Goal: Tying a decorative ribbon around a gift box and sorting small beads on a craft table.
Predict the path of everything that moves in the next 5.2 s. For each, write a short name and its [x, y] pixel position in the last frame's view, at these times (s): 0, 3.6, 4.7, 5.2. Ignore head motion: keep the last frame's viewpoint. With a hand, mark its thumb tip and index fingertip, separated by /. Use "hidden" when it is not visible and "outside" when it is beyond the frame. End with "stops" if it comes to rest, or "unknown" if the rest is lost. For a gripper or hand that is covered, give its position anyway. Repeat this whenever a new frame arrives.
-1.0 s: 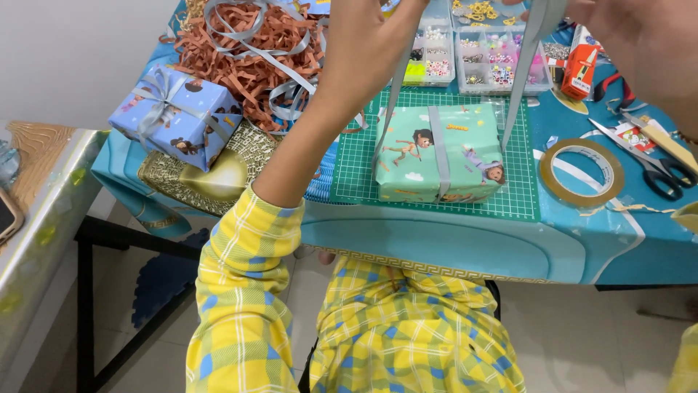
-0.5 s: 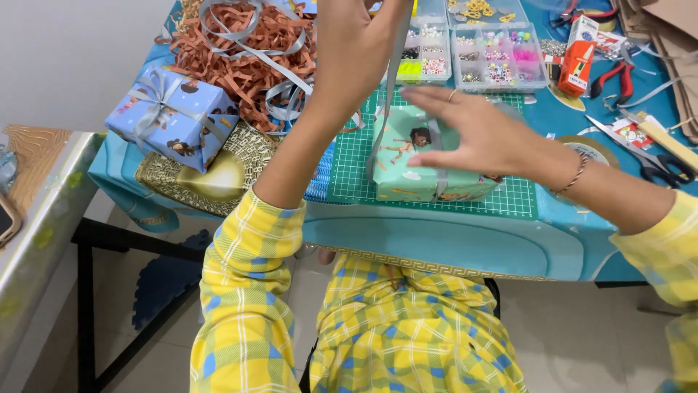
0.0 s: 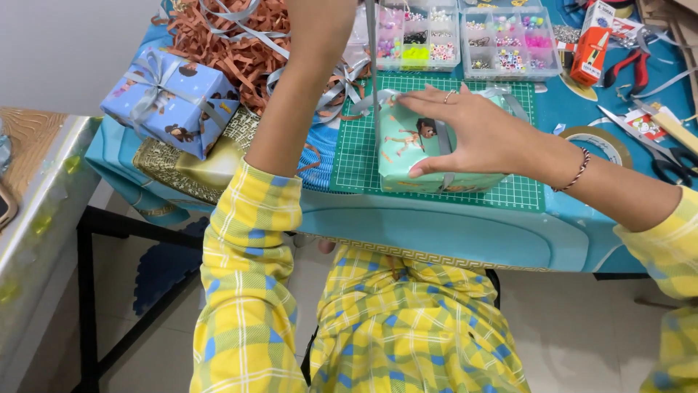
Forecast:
left hand: outside [475, 44]/[493, 49] [479, 18]/[467, 58] [469, 19]/[418, 72]

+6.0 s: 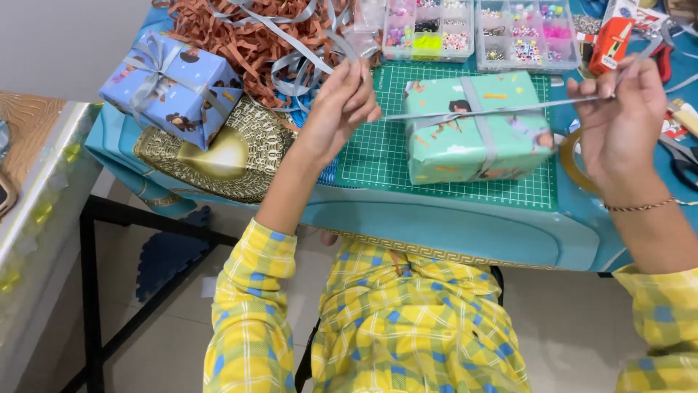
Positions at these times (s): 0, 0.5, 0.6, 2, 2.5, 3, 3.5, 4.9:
green wrapped gift box: [477, 127] [478, 124] [478, 123] [453, 133] [456, 131] [454, 131] [457, 130] [450, 103]
silver satin ribbon: [478, 114] [477, 118] [476, 118] [452, 128] [453, 128] [452, 134] [454, 128] [449, 94]
left hand: [362, 65]/[366, 78] [440, 131]/[426, 101] [452, 147]/[432, 98] [420, 102]/[417, 96] [442, 129]/[435, 124] [430, 139]/[441, 141] [434, 135]/[427, 138] [419, 109]/[435, 96]
right hand: [628, 62]/[620, 68] [565, 90]/[564, 86] [550, 97]/[555, 84] [495, 139]/[493, 126] [496, 137]/[498, 119] [557, 103]/[572, 84] [521, 115]/[514, 131] [491, 114]/[492, 111]

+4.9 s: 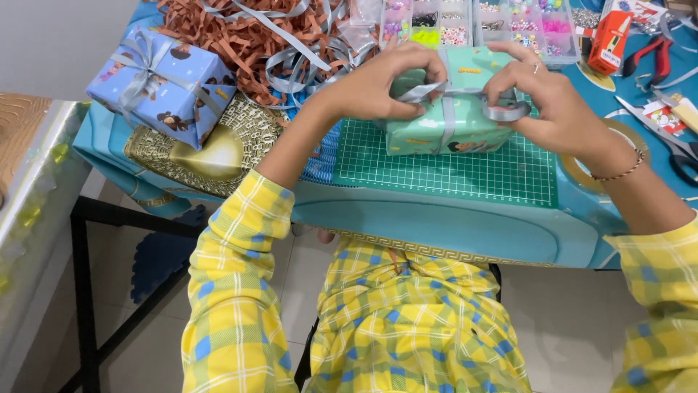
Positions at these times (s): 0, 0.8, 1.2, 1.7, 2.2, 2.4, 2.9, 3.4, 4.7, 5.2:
green wrapped gift box: [450, 102] [446, 119] [445, 137] stops
silver satin ribbon: [449, 92] [444, 105] [442, 124] [442, 126] [441, 124] [442, 125] stops
left hand: [418, 108]/[435, 94] [406, 128]/[436, 98] [388, 140]/[433, 117] [386, 134]/[425, 121] [416, 97]/[416, 118] [428, 129]/[422, 113] [425, 131]/[414, 122] [414, 123]/[412, 123] [398, 116]/[385, 117] [423, 122]/[428, 135]
right hand: [492, 112]/[493, 109] [519, 120]/[488, 114] [523, 140]/[487, 131] [529, 138]/[490, 128] [544, 136]/[483, 128] [541, 88]/[489, 137] [472, 97]/[484, 113] [523, 104]/[488, 97] [476, 127]/[495, 141] [475, 130]/[487, 141]

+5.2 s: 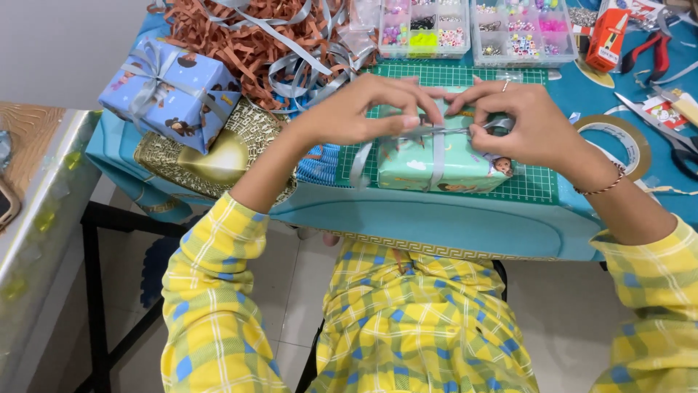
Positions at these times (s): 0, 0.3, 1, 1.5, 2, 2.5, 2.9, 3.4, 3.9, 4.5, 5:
silver satin ribbon: [441, 131] [439, 131] [437, 134] [441, 133] [442, 123] [441, 121] [441, 120] [443, 117] [443, 116] [442, 116] [439, 120]
left hand: [418, 125]/[423, 138] [433, 111]/[431, 131] [426, 109]/[419, 125] [434, 124]/[437, 124] [433, 122]/[441, 119] [430, 116]/[446, 111] [429, 132]/[446, 107] [429, 123]/[440, 106] [440, 118]/[421, 91] [432, 114]/[421, 92] [432, 111]/[436, 105]
right hand: [471, 131]/[483, 142] [475, 126]/[479, 140] [477, 144]/[472, 155] [468, 135]/[458, 132] [469, 123]/[456, 113] [464, 128]/[447, 118] [467, 124]/[445, 111] [462, 113]/[451, 91] [456, 119]/[450, 114] [454, 115]/[447, 110] [453, 121]/[447, 117]

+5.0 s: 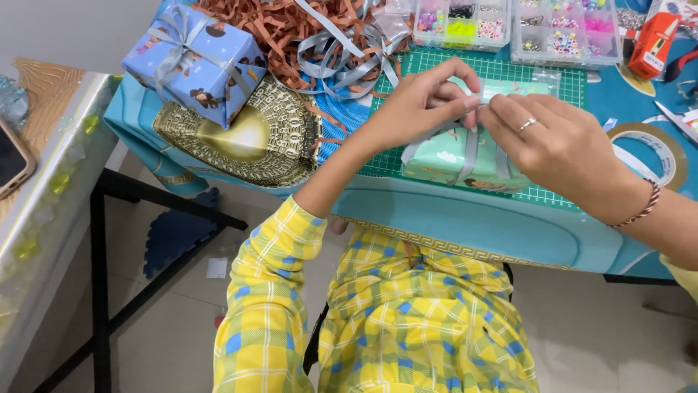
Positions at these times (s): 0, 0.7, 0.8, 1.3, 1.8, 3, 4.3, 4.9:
left hand: [475, 101]/[477, 95] [481, 95]/[478, 80] [482, 96]/[472, 78] [484, 99]/[468, 58] [479, 97]/[482, 70] [482, 75]/[482, 71] [414, 62]/[448, 36] [419, 56]/[460, 41]
right hand: [491, 115]/[486, 110] [485, 120]/[478, 108] [485, 119]/[476, 106] [485, 118]/[481, 110] [476, 131]/[488, 128] [463, 175]/[461, 173] [564, 95]/[554, 60] [575, 77]/[532, 73]

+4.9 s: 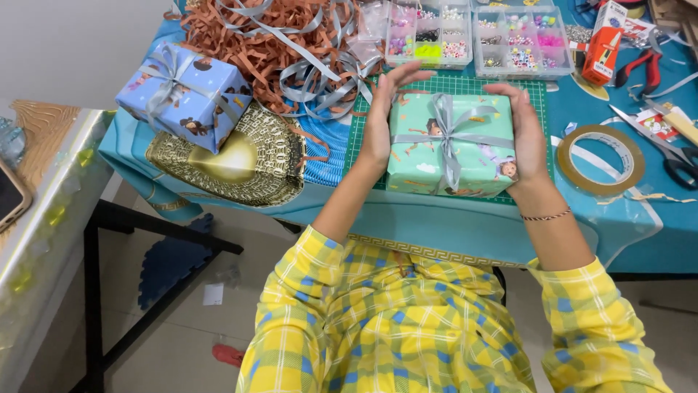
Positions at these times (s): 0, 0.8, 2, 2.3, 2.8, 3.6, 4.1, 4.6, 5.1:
green wrapped gift box: [452, 143] [450, 145] [451, 138] [453, 138] [453, 138] [453, 139] [443, 139] [119, 73] [128, 78]
silver satin ribbon: [447, 135] [447, 135] [445, 128] [448, 126] [448, 126] [446, 129] [437, 130] [81, 52] [118, 63]
left hand: [383, 78]/[420, 63] [353, 103]/[362, 73] [375, 121]/[379, 84] [424, 203]/[433, 117] [409, 184]/[434, 147] [383, 123]/[381, 89] [421, 191]/[385, 86] [177, 111]/[66, 84] [199, 79]/[91, 103]
right hand: [523, 88]/[487, 87] [564, 116]/[538, 87] [536, 129]/[529, 87] [476, 192]/[473, 136] [486, 180]/[466, 149] [532, 125]/[511, 86] [516, 130]/[505, 92] [531, 127]/[516, 94] [513, 131]/[500, 101]

